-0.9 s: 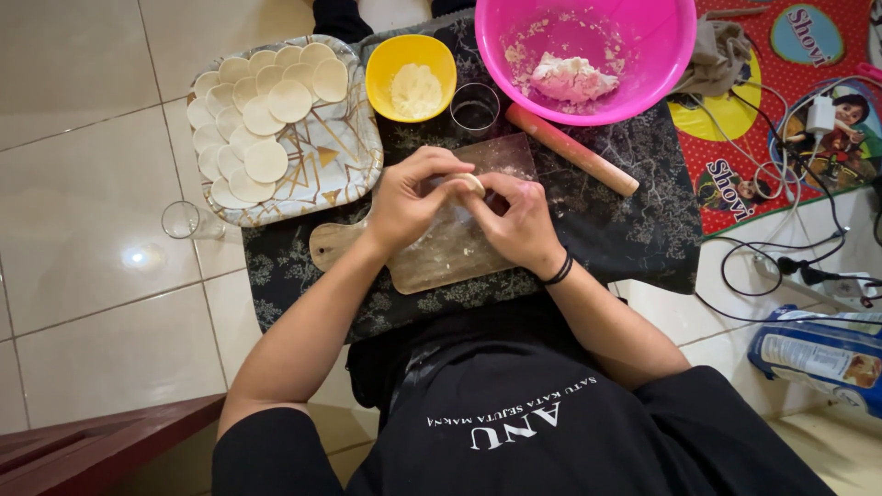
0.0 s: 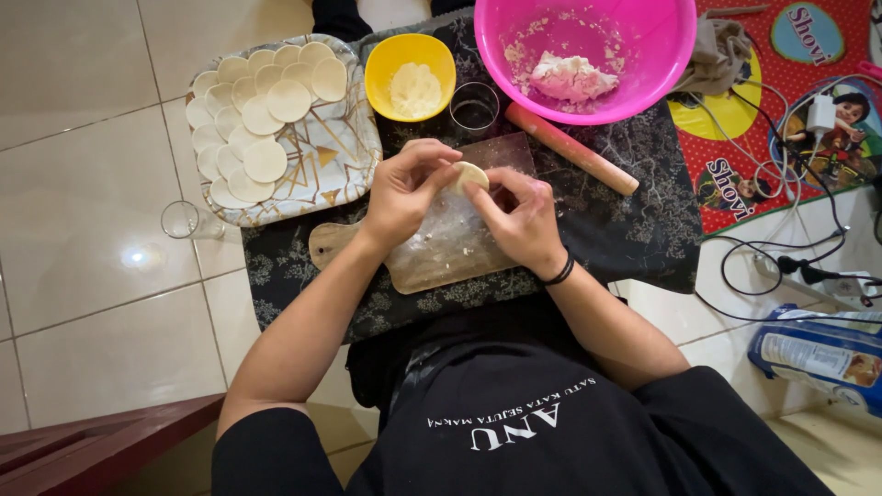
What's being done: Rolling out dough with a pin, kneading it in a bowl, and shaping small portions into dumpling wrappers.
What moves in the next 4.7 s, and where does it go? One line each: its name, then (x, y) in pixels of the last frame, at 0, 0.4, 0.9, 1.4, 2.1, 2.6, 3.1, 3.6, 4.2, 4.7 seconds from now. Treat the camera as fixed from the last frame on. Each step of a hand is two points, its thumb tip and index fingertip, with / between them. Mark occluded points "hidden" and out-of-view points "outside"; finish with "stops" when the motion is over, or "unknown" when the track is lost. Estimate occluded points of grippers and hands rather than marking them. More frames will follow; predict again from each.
small white dough wrapper: (470, 176) (468, 188) (465, 182) (465, 188) (452, 173) (453, 174) (465, 176) (458, 185) (454, 178) (468, 183)
left hand: (463, 172)/(461, 154) (469, 182)/(469, 173) (469, 185)/(466, 169) (470, 189)/(467, 173) (468, 177)/(458, 149) (465, 171)/(458, 159) (466, 180)/(458, 176) (473, 191)/(465, 186) (468, 186)/(460, 179) (464, 174)/(466, 177)
right hand: (467, 188)/(470, 187) (463, 199)/(466, 195) (463, 195)/(466, 192) (462, 202)/(459, 199) (459, 195)/(463, 193) (453, 195)/(462, 185) (462, 189)/(468, 186) (459, 197)/(463, 189) (452, 194)/(459, 168) (444, 202)/(458, 155)

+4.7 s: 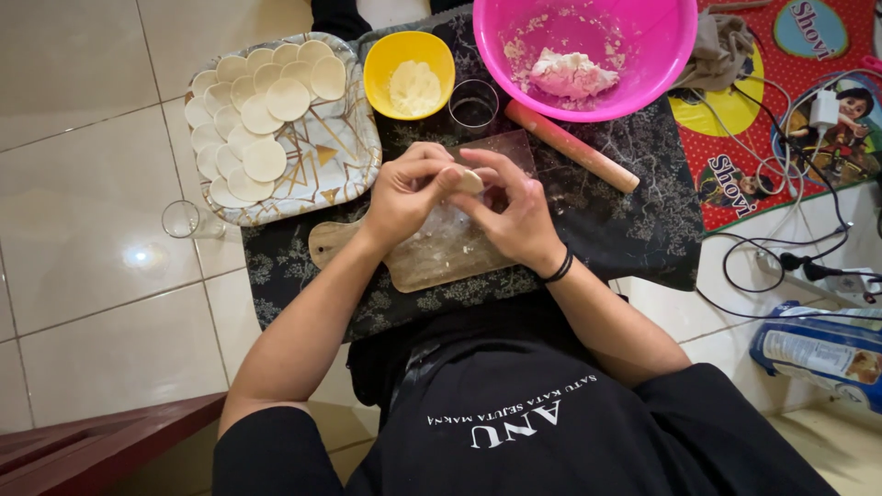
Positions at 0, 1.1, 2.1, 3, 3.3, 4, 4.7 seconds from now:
left hand: (464, 172)/(466, 175) (471, 185)/(470, 149) (470, 177)/(461, 151) (463, 170)/(462, 161) (466, 179)/(465, 171) (459, 168)/(457, 162) (468, 187)/(461, 178)
right hand: (444, 200)/(457, 152) (452, 194)/(473, 146) (467, 182)/(472, 155) (470, 179)/(472, 166) (470, 183)/(473, 177) (468, 182)/(468, 160) (468, 183)/(472, 174)

